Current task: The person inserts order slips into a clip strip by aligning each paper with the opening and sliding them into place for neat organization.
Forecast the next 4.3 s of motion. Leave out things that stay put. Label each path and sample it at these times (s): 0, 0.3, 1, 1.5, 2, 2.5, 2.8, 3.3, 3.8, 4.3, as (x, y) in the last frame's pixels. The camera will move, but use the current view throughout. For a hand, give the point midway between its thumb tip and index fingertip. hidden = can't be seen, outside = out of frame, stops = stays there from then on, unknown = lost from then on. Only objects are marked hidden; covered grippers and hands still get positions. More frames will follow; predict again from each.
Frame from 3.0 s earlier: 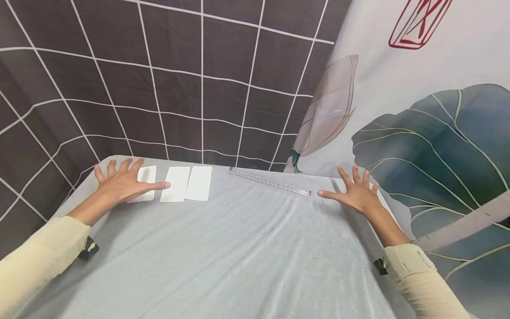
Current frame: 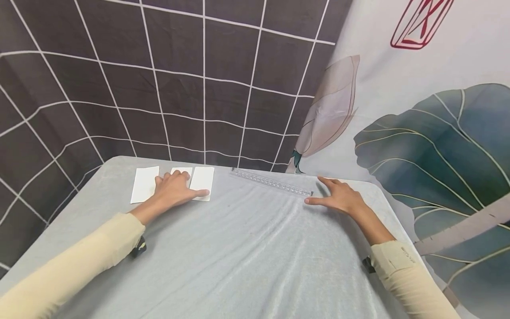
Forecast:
white paper order slip: (202, 183) (202, 183) (204, 183) (206, 183) (208, 183) (210, 183) (212, 182) (214, 182) stops
left hand: (200, 186) (200, 189) (203, 188) (204, 188) (204, 184) (205, 184) (206, 184) stops

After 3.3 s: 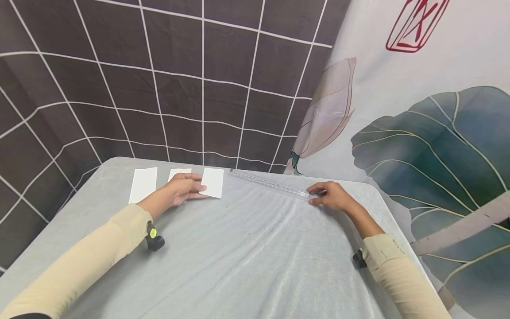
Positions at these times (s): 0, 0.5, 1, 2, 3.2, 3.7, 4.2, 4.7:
white paper order slip: (212, 183) (214, 182) (215, 181) (215, 183) (220, 184) stops
left hand: (205, 184) (207, 183) (208, 182) (208, 184) (213, 183) (216, 182) stops

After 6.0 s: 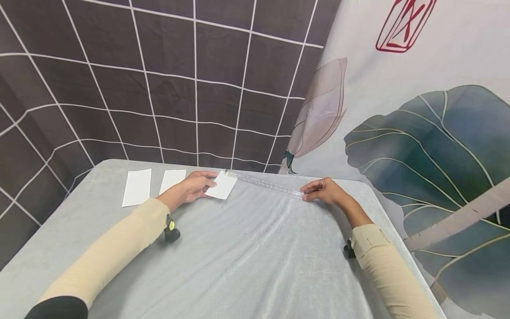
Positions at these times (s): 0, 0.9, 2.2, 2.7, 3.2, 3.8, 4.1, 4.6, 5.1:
white paper order slip: (222, 186) (224, 187) (229, 188) (230, 188) (232, 189) (235, 190) (238, 191) stops
left hand: (219, 180) (221, 180) (227, 182) (228, 182) (230, 183) (232, 183) (235, 184) stops

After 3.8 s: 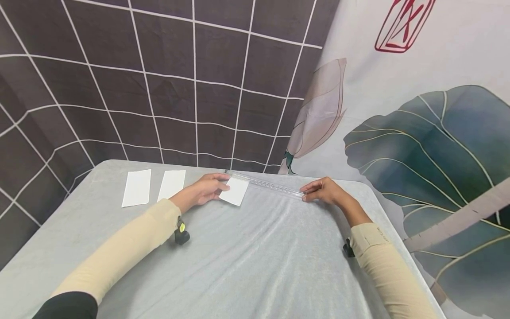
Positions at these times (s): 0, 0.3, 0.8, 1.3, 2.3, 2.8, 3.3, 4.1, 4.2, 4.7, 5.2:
white paper order slip: (234, 191) (237, 191) (238, 191) (239, 192) (244, 194) (248, 195) (250, 196) (252, 196) (253, 196) (255, 197) (259, 199)
left hand: (232, 184) (235, 184) (235, 185) (236, 185) (242, 187) (245, 188) (246, 189) (249, 189) (249, 189) (252, 191) (255, 192)

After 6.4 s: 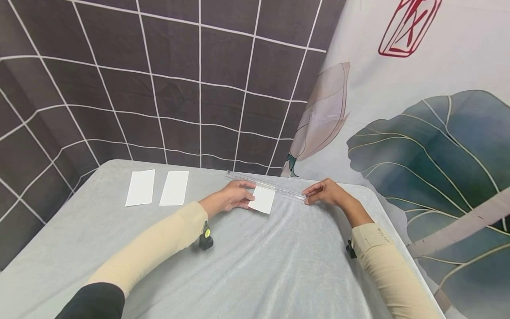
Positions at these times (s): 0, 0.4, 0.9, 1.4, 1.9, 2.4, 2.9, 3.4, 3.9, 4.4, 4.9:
white paper order slip: (262, 199) (263, 200) (264, 201) (268, 203) (271, 204) (273, 206) (276, 206) (278, 206) (280, 207) (285, 209) (287, 210)
left hand: (258, 194) (259, 194) (261, 194) (264, 195) (267, 196) (269, 197) (271, 198) (274, 199) (277, 200) (280, 201) (282, 201)

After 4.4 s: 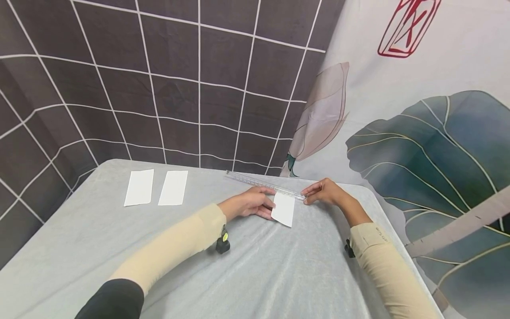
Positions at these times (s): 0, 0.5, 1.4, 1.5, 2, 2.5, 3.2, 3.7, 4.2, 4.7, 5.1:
left hand: (279, 201) (281, 201) (284, 202) (283, 202) (284, 202) (278, 201) (269, 198) (267, 198) (264, 199) (262, 201) (257, 198)

